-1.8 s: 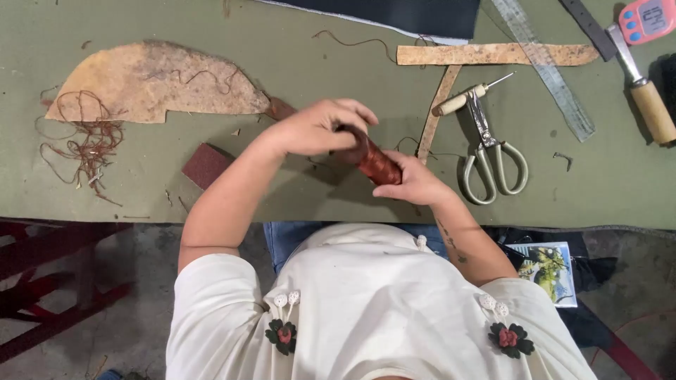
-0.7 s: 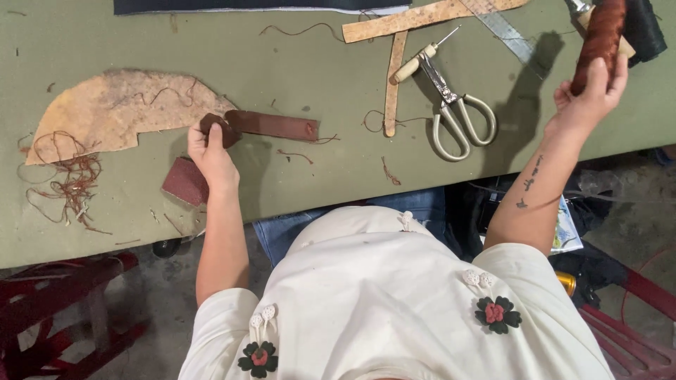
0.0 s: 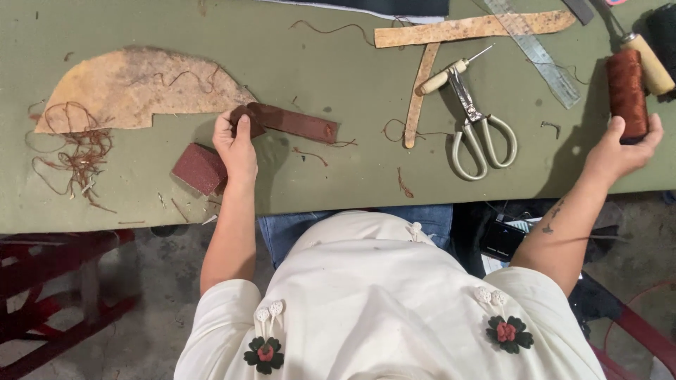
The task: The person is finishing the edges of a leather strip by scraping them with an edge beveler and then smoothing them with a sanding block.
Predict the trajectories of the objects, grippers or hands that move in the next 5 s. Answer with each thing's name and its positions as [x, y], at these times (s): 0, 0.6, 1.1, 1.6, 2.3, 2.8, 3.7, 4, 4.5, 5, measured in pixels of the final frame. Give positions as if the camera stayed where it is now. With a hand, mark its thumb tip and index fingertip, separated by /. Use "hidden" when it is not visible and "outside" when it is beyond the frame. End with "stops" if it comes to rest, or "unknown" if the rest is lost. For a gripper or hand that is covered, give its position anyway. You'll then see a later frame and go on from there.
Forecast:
reddish-brown thread spool: [626, 95] [637, 81] [624, 102] stops
dark brown leather strap: [281, 120] [277, 119] [280, 121] [283, 121] [355, 145] [365, 122] hidden hidden hidden hidden
maroon sanding block: [200, 170] [200, 170] [200, 170] [200, 170] [200, 170] [200, 170] [200, 170] [200, 170] [206, 165] [218, 168]
scissors with pale handles: [473, 119] [473, 119] [473, 119] [473, 119] [473, 119] [473, 119] [473, 119] [473, 119] [473, 119] [496, 122]
awl with pale wooden handle: [445, 76] [445, 76] [445, 76] [445, 76] [445, 76] [445, 76] [445, 76] [445, 76] [451, 80] [464, 73]
left hand: [244, 115]/[243, 117] [242, 115]/[242, 117] [245, 116]/[246, 117] [274, 125]/[273, 123] [290, 150]/[308, 133] [207, 148]/[219, 143] [237, 144]/[233, 142] [230, 139]/[218, 135] [217, 156]/[197, 147] [244, 175]/[206, 145]
right hand: [622, 120]/[656, 112] [615, 105]/[667, 98] [577, 85]/[628, 74] [361, 143]/[361, 130] [416, 146]/[416, 143] [424, 127]/[422, 123] [439, 16]/[442, 7] [422, 76]/[428, 62] [429, 97]/[437, 78] [454, 121]/[472, 93]

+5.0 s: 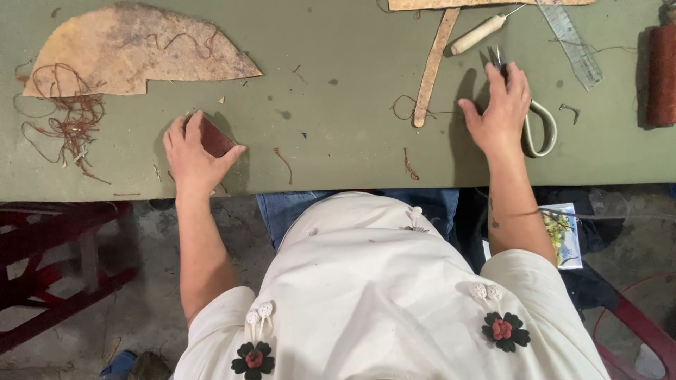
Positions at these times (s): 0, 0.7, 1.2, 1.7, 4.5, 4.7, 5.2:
maroon sanding block: [213, 138] [187, 105] stops
scissors with pale handles: [514, 99] [575, 113] [574, 112] [555, 127] stops
long wide tan leather strip: [486, 2] [486, 2] [452, 21] [286, 58] [348, 76] [341, 98] [341, 110]
flat-bladed scraping tool with wooden handle: [671, 11] hidden hidden hidden [621, 42] [522, 93] [418, 156]
left hand: [241, 147]/[201, 114] [388, 48]/[389, 16] [388, 38]/[377, 35] [297, 111]/[293, 92] [371, 181]/[366, 156] [362, 175]/[359, 161] [359, 170]/[363, 161]
right hand: [467, 99]/[489, 67] [546, 99]/[557, 88] [542, 100]/[556, 90] [563, 98]/[556, 93] outside [540, 56]/[520, 57] [424, 136]/[408, 148]

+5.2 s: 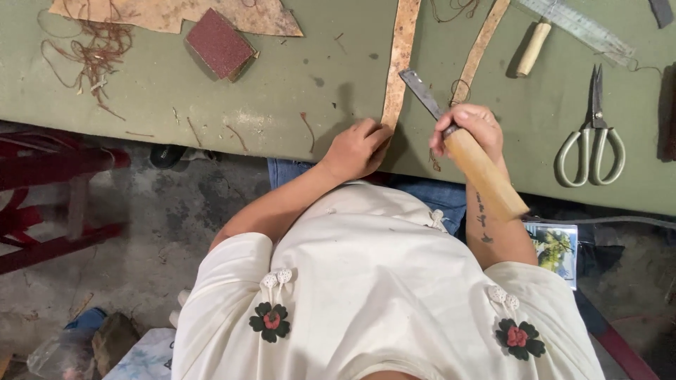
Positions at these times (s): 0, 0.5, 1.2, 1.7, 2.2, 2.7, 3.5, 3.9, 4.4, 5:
long wide tan leather strip: [401, 51] [404, 53] [402, 43] [403, 42] [404, 43] [402, 43] [402, 41] stops
flat-bladed scraping tool with wooden handle: [452, 132] [441, 111] [409, 105] [409, 104] [416, 107] [414, 110] [419, 69] [428, 97] [429, 110] [436, 85]
left hand: [383, 144]/[390, 133] [398, 156]/[404, 128] [401, 153]/[406, 110] [400, 153]/[406, 110] [400, 153]/[407, 109] [398, 153]/[408, 112] [413, 148]/[404, 106] [402, 153]/[409, 111] [400, 147]/[408, 113] [400, 142]/[409, 106]
right hand: [459, 114]/[439, 126] [426, 129]/[431, 98] [382, 136]/[391, 127] [386, 136]/[395, 127] [395, 131]/[402, 125] [395, 135]/[402, 132] [394, 89]/[403, 81] [411, 118]/[413, 112] [410, 130]/[416, 121] [416, 105]/[421, 98]

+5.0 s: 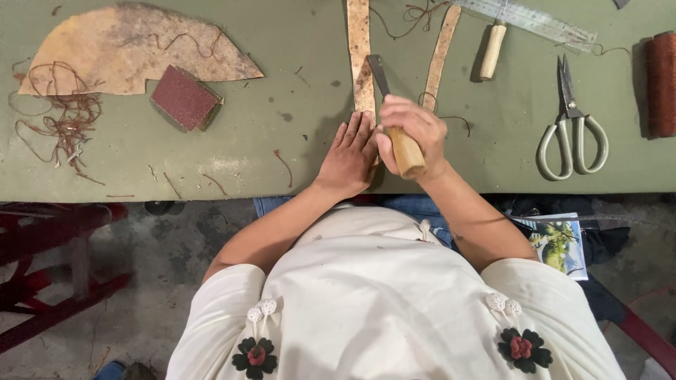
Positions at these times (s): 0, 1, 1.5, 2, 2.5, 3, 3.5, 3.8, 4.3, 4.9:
flat-bladed scraping tool with wooden handle: [393, 115] [368, 86] [369, 94] [374, 126] [369, 120] [359, 80] [365, 84] [370, 120] [364, 81] [375, 131]
left hand: [378, 165]/[380, 128] [374, 169]/[376, 137] [378, 165]/[375, 133] [376, 169]/[376, 132] [374, 169]/[373, 137] [373, 166]/[373, 143] [373, 168]/[377, 142] [374, 172]/[377, 138] stops
right hand: [377, 137]/[382, 128] [350, 108]/[358, 102] [354, 116]/[358, 109] [356, 147]/[363, 137] [348, 146]/[356, 136] [338, 106]/[347, 97] [346, 108]/[352, 102] [349, 147]/[357, 135] [342, 103]/[351, 94] [357, 158]/[366, 147]

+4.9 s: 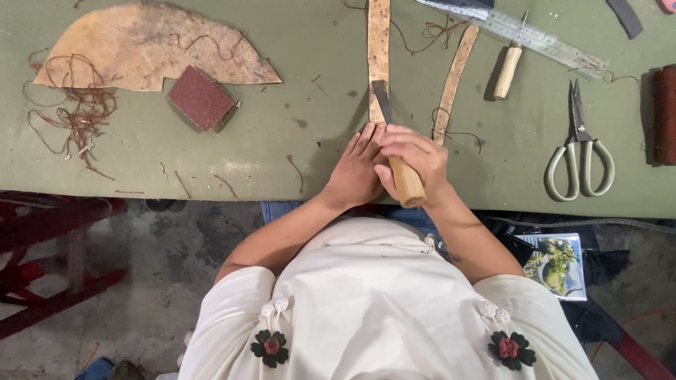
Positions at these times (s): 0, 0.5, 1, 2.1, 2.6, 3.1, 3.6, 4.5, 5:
flat-bladed scraping tool with wooden handle: [394, 141] [397, 140] [390, 120] [442, 139] [410, 159] [394, 143] [394, 160] [384, 145] [387, 146]
left hand: [384, 178]/[391, 143] [383, 175]/[389, 142] [387, 178]/[386, 142] [338, 142]/[341, 129] [378, 158]/[375, 147] [383, 174]/[384, 147] [381, 176]/[386, 146] [383, 169]/[381, 145] [385, 173]/[380, 147]
right hand: [374, 166]/[383, 156] [376, 160]/[381, 151] [370, 137]/[373, 130] [455, 175]/[457, 152] [395, 183]/[404, 166] [376, 167]/[381, 165] [376, 188]/[383, 184] [360, 174]/[369, 167] [362, 177]/[373, 171]

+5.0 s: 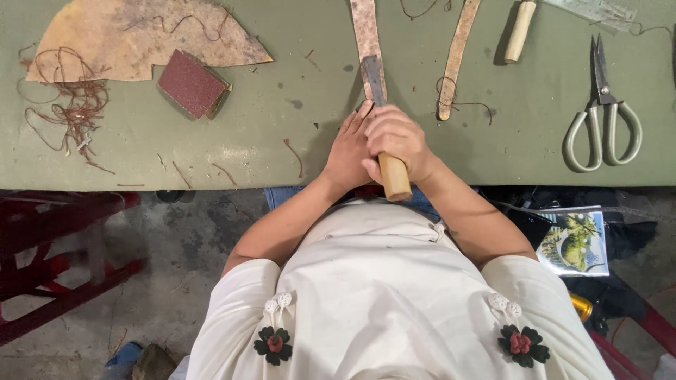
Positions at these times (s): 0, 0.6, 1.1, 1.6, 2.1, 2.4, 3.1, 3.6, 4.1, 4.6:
flat-bladed scraping tool with wooden handle: [384, 127] [385, 124] [381, 123] [380, 107] [380, 105] [385, 133] [388, 135] [386, 99] [381, 88] [387, 134]
left hand: [388, 155]/[382, 128] [388, 155]/[384, 125] [391, 157]/[383, 126] [391, 164]/[384, 129] [397, 169]/[386, 128] [386, 157]/[383, 127] [385, 158]/[385, 128] [386, 158]/[386, 125] [387, 153]/[387, 125] [384, 159]/[386, 132]
right hand: [359, 161]/[371, 155] [358, 159]/[373, 154] [352, 160]/[366, 152] [351, 142]/[365, 134] [350, 139]/[364, 129] [357, 174]/[372, 162] [363, 174]/[376, 164] [358, 137]/[374, 123] [351, 123]/[368, 113] [361, 172]/[375, 163]

